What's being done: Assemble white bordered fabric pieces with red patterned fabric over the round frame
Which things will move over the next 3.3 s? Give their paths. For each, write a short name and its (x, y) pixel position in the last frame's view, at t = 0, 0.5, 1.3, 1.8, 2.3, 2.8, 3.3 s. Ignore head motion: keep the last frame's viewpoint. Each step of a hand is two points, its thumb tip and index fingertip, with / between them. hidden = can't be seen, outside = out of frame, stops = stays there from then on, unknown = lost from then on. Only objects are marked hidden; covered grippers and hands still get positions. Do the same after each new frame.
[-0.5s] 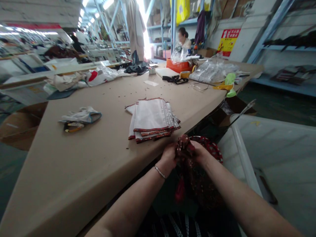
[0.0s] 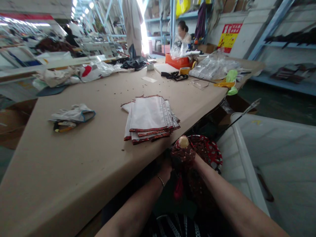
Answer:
red patterned fabric pouch with white lining: (183, 154) (186, 145) (178, 152) (237, 109) (218, 149) (202, 182) (202, 182)
left hand: (176, 152)/(177, 155) (176, 137)/(176, 138) (168, 156)/(168, 155) (146, 131)/(151, 127) (133, 131)/(139, 128) (132, 132)/(139, 127) (130, 123)/(135, 123)

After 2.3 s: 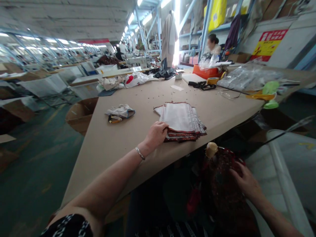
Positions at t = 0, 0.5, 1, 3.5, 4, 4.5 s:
red patterned fabric pouch with white lining: (253, 160) (229, 192) (229, 192) (229, 192) (229, 192) hidden
red patterned fabric pouch with white lining: (177, 117) (177, 117) (178, 116) hidden (206, 135) (229, 172)
pile of red patterned fabric pouches: (230, 207) (230, 207) (230, 207) (230, 207) (230, 207) (241, 194)
left hand: (166, 129)/(170, 128) (165, 130)/(170, 127) (167, 122)/(170, 122) (201, 157)/(196, 145) (215, 141)/(214, 134) unknown

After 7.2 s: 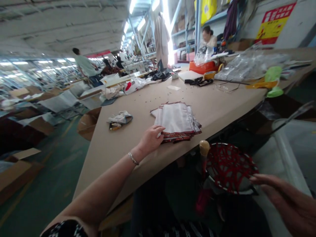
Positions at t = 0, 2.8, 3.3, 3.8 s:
red patterned fabric pouch with white lining: (175, 118) (216, 156) (196, 145) hidden
left hand: (161, 134)/(166, 129) (200, 153)/(198, 143) (185, 150)/(187, 152) (168, 130)/(170, 128)
right hand: (266, 190)/(255, 180) (209, 151)/(200, 152) (211, 150)/(204, 141) unknown

